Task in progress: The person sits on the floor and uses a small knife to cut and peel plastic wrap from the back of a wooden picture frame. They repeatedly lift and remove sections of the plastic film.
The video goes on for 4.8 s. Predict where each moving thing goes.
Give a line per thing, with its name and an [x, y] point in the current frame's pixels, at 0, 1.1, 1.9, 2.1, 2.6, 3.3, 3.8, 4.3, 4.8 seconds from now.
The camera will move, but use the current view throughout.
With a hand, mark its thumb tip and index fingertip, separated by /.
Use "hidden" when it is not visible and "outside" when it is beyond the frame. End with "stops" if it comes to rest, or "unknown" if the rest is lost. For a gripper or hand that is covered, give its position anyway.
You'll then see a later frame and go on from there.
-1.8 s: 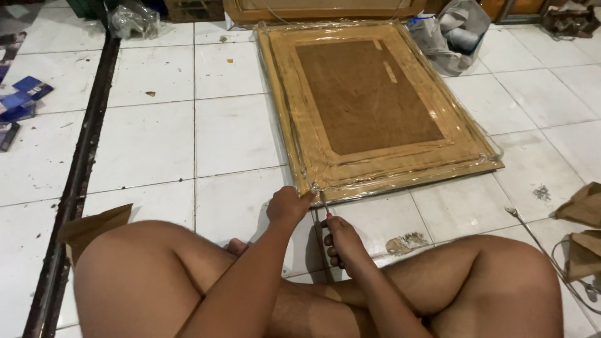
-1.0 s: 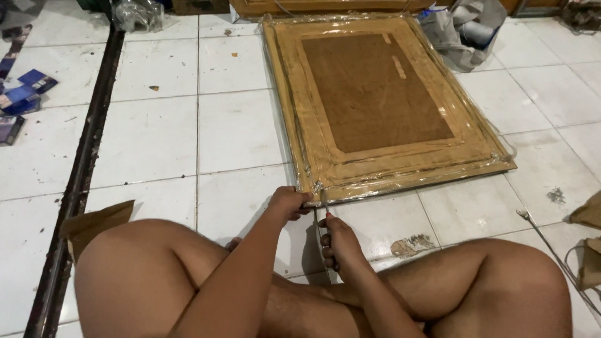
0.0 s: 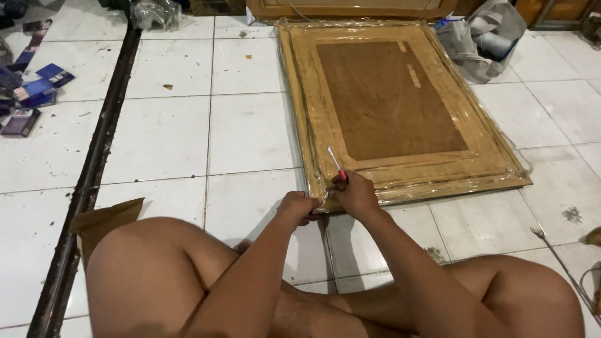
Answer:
screwdriver with red and black handle: [341, 173] [332, 220] [333, 220] [325, 209] [336, 223] [340, 212] [340, 222] [332, 216] [337, 217]
right hand: [333, 195]/[333, 183] [330, 215]/[318, 215] [327, 211]/[320, 213] [326, 210]/[317, 215] [334, 217]/[325, 220] [340, 213]/[332, 220] [336, 214]/[332, 219] [330, 214]/[325, 221] [338, 215]/[329, 227]

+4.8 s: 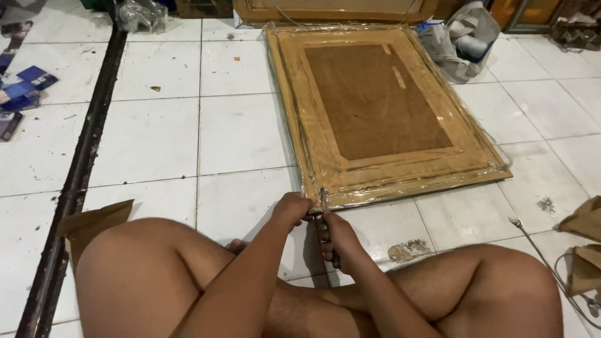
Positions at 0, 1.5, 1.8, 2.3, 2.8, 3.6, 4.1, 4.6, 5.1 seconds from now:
screwdriver with red and black handle: [327, 213] [328, 204] [312, 182] [361, 184] [357, 184] stops
left hand: [308, 203]/[300, 198] [310, 202]/[301, 197] [304, 205]/[303, 201] [320, 184]/[323, 182] [317, 189]/[317, 186] [310, 198]/[310, 190] [307, 197]/[310, 192] [310, 170]/[308, 167] [314, 193]/[314, 192]
right hand: [327, 212]/[319, 224] [322, 205]/[321, 220] [308, 185]/[306, 200] [352, 190]/[351, 197] [349, 192]/[350, 200] stops

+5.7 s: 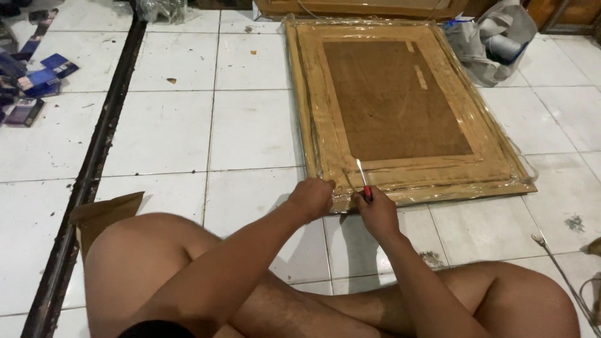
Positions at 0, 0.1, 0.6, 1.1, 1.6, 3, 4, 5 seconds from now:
screwdriver with red and black handle: [366, 189] [366, 187] [364, 187] [361, 189] [360, 190] [582, 198] [527, 179] [302, 183]
left hand: [328, 198]/[329, 192] [327, 196]/[327, 194] [326, 194]/[323, 196] [326, 195]/[321, 195] [319, 145]/[317, 145] [453, 194]/[450, 190] [438, 196]/[435, 196] [311, 202]/[306, 198]
right hand: [356, 197]/[359, 200] [356, 197]/[359, 200] [353, 198]/[358, 199] [352, 198]/[357, 200] [353, 200]/[358, 200] [556, 191]/[552, 199] [518, 178]/[503, 183] [324, 188]/[328, 184]

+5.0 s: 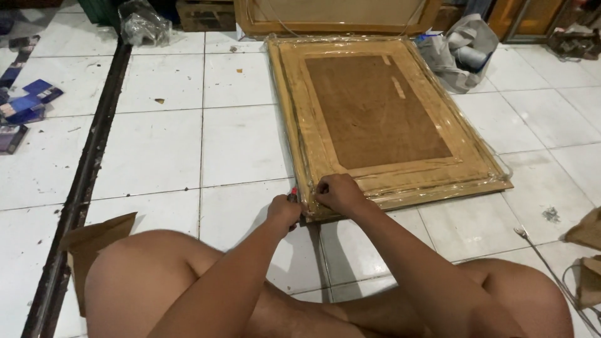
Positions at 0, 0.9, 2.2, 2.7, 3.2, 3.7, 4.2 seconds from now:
screwdriver with red and black handle: [294, 193] [291, 188] hidden [346, 183] [360, 224] [358, 215] [351, 216]
right hand: [316, 197]/[319, 193] [368, 147]/[370, 141] [587, 221]/[562, 221] [372, 187]/[358, 189] [360, 231]/[363, 226] [355, 223]/[359, 221] [353, 226]/[355, 225]

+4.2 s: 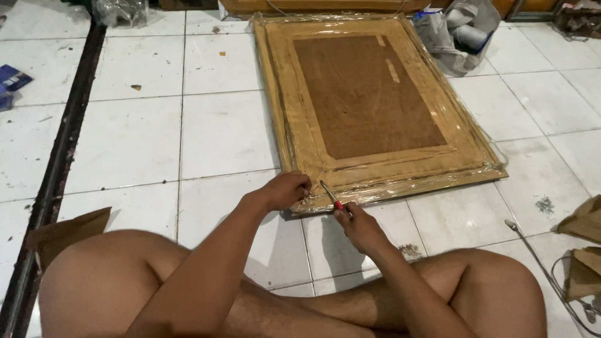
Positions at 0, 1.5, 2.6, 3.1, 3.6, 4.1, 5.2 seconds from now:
screwdriver with red and black handle: [337, 204] [327, 221] [318, 218] [354, 187] [339, 176] [347, 176] [422, 145]
thin pale hanging cord: [418, 177] [418, 177] [418, 177] [418, 177] [420, 176] [419, 175] [448, 165]
left hand: [308, 191]/[310, 192] [301, 210]/[296, 206] [298, 205]/[285, 198] [297, 208]/[288, 200] [297, 207]/[288, 200] [298, 206]/[288, 201] [301, 200]/[288, 203]
right hand: [338, 214]/[342, 213] [329, 232]/[332, 228] [315, 220]/[315, 225] [353, 187]/[348, 201] [321, 186]/[326, 191] [331, 183]/[332, 189] [401, 148]/[400, 162]

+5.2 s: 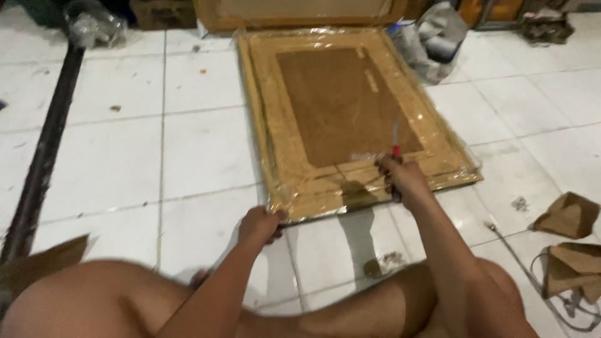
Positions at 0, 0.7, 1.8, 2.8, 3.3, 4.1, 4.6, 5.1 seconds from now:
screwdriver with red and black handle: [396, 153] [349, 176] [488, 166] [497, 178] [430, 182] [505, 172] [304, 139] [168, 159]
thin pale hanging cord: [424, 170] [408, 183] [467, 170] [465, 184] [460, 192] [506, 154] [258, 128] outside
left hand: [283, 214]/[271, 216] [308, 217]/[306, 199] [364, 215]/[356, 192] [367, 208]/[360, 177] [395, 206]/[376, 177] [412, 195]/[400, 179] [236, 129]/[230, 119] [118, 158]/[112, 165]
right hand: [377, 158]/[378, 171] [338, 186]/[342, 192] [460, 165]/[474, 169] [480, 168]/[474, 181] [419, 185]/[423, 183] [495, 150]/[489, 159] [287, 133]/[284, 132] [143, 160]/[147, 158]

